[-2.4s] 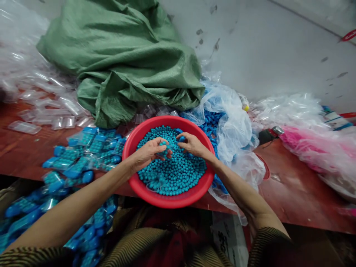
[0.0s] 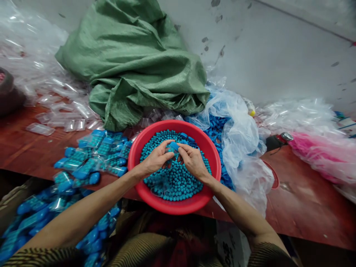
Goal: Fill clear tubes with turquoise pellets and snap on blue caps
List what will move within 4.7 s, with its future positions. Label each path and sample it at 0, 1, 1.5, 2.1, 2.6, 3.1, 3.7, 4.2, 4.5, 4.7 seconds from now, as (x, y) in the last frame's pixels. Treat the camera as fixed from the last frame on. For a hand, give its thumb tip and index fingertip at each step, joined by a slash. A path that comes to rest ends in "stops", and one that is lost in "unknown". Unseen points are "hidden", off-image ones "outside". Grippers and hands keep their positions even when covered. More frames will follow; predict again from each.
clear tube of turquoise pellets: (169, 155) (167, 153) (169, 155) (169, 153) (168, 155) (164, 152) (138, 151) hidden hidden hidden
blue cap: (174, 147) (172, 147) (173, 150) (173, 148) (171, 147) (164, 142) (142, 141) hidden hidden hidden
clear tube of turquoise pellets: hidden hidden hidden hidden hidden hidden (162, 185) (164, 186) (160, 181) (164, 176)
left hand: (176, 154)/(175, 142) (174, 153)/(174, 143) (175, 154)/(175, 147) (175, 154)/(175, 139) (176, 150)/(176, 143) (171, 145)/(170, 138) (147, 144)/(146, 136) (127, 141)/(124, 131) (161, 155)/(164, 150) (168, 177)/(170, 177)
right hand: (178, 149)/(172, 147) (177, 151)/(171, 153) (178, 156)/(174, 157) (177, 149)/(174, 139) (164, 160)/(171, 141) (159, 157)/(164, 134) (165, 177)/(163, 156) (169, 202)/(164, 181) (174, 181)/(171, 169) (182, 159)/(180, 154)

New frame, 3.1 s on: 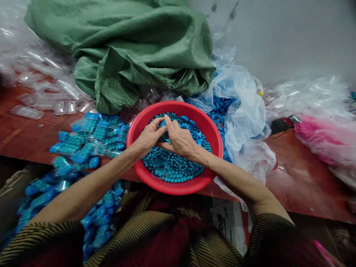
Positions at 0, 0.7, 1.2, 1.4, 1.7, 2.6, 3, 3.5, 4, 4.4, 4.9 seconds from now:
clear tube of turquoise pellets: (163, 135) (135, 134) hidden hidden hidden hidden hidden hidden hidden hidden hidden
blue cap: (163, 124) (138, 123) hidden hidden hidden hidden hidden hidden hidden hidden hidden
clear tube of turquoise pellets: hidden (162, 168) (165, 169) (160, 164) (164, 159) (178, 143) (167, 144) (167, 142) (168, 143) stops
blue cap: hidden hidden hidden hidden hidden hidden hidden (186, 128) (183, 131) (181, 138) (177, 135)
left hand: (171, 127)/(170, 120) (144, 127)/(142, 117) (121, 123)/(117, 112) (160, 138)/(163, 133) (168, 160)/(170, 160) (181, 148)/(176, 147) (175, 142)/(171, 139) (175, 141)/(172, 139) (176, 142)/(172, 138) (175, 143)/(172, 138) (177, 142)/(175, 134)
right hand: (158, 141)/(163, 116) (165, 160)/(162, 139) (170, 183)/(164, 164) (175, 164)/(172, 152) (182, 143)/(180, 137) (180, 141)/(175, 144) (189, 127)/(189, 122) (188, 131)/(184, 125) (180, 134)/(177, 129) (183, 142)/(176, 136) (181, 137)/(176, 132)

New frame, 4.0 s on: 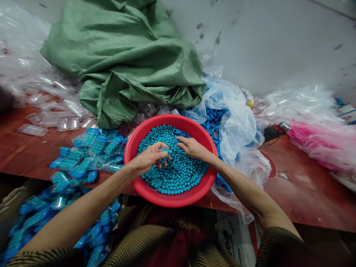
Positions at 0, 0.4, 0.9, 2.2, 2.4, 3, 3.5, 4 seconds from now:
blue cap: (179, 142) (176, 149) (172, 147) (167, 147) (168, 149) (165, 145) (157, 140) hidden
left hand: (171, 154)/(168, 150) (170, 154)/(168, 149) (172, 153)/(170, 146) (170, 149)/(168, 143) (172, 151)/(171, 145) (170, 148)/(170, 140) (164, 143)/(163, 139) (107, 141)/(109, 130)
right hand: (176, 145)/(173, 140) (178, 153)/(172, 147) (176, 148)/(172, 143) (176, 153)/(174, 144) (178, 147)/(177, 137) (159, 161)/(163, 138) (153, 158)/(156, 135) (145, 183)/(146, 173)

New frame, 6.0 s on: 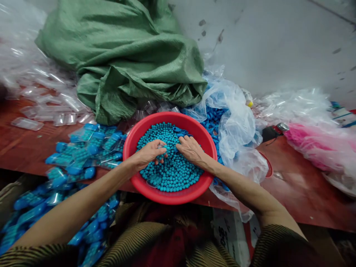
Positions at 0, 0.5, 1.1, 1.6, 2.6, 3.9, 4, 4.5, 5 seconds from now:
blue cap: (180, 147) (174, 151) (167, 143) (165, 142) (167, 144) (166, 139) (165, 139) (155, 137) hidden
left hand: (169, 150)/(167, 147) (167, 152)/(167, 147) (172, 148)/(170, 139) (170, 145)/(168, 140) (173, 149)/(170, 138) (168, 144)/(169, 136) (167, 143)/(169, 136) (162, 137)/(162, 135) (108, 136)/(112, 130)
right hand: (180, 146)/(180, 149) (181, 152)/(173, 152) (173, 147)/(169, 149) (175, 144)/(171, 135) (164, 157)/(163, 138) (160, 160)/(166, 127) (159, 161)/(164, 129) (152, 154)/(153, 128) (158, 188)/(147, 181)

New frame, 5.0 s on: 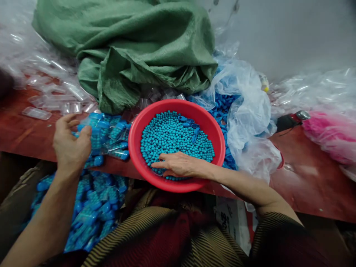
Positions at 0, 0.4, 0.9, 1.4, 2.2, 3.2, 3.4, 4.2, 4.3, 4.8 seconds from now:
clear tube of turquoise pellets: (158, 168) (161, 154) (170, 144) (168, 144) (167, 143) (170, 140) (168, 142) stops
blue cap: hidden hidden hidden hidden (180, 136) (177, 133) (173, 136) stops
left hand: (112, 124)/(116, 118) (158, 139)/(160, 134) (176, 143)/(176, 141) (177, 139)/(174, 139) (175, 140)/(171, 137) (176, 141)/(175, 133) (174, 142)/(174, 132) stops
right hand: (164, 177)/(153, 170) (169, 158)/(168, 158) (185, 146)/(183, 147) (190, 133)/(190, 135) (180, 139)/(182, 137) (178, 138)/(173, 130) (178, 138)/(173, 134) (178, 137)/(170, 136) (177, 139)/(170, 137) (177, 141)/(169, 138)

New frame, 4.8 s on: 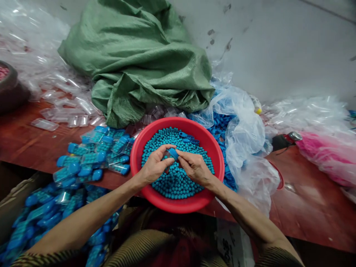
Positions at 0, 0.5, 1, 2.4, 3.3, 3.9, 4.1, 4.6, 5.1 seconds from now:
bunch of filled blue-capped tubes: (95, 154) (95, 154) (95, 154) (95, 154) (100, 154) (88, 166) (85, 167) (102, 151) (90, 162)
left hand: (175, 159)/(176, 148) (177, 163)/(177, 149) (175, 162)/(174, 152) (178, 160)/(180, 155) (105, 134)/(105, 125) (81, 161)/(85, 153) (59, 174)/(64, 166) (74, 143)/(73, 134) (77, 160)/(82, 152)
right hand: (179, 158)/(171, 154) (178, 158)/(171, 157) (179, 160)/(172, 158) (167, 174)/(171, 142) (121, 155)/(110, 138) (97, 166)/(86, 162) (81, 176)/(69, 172) (114, 159)/(98, 145) (97, 182)/(78, 167)

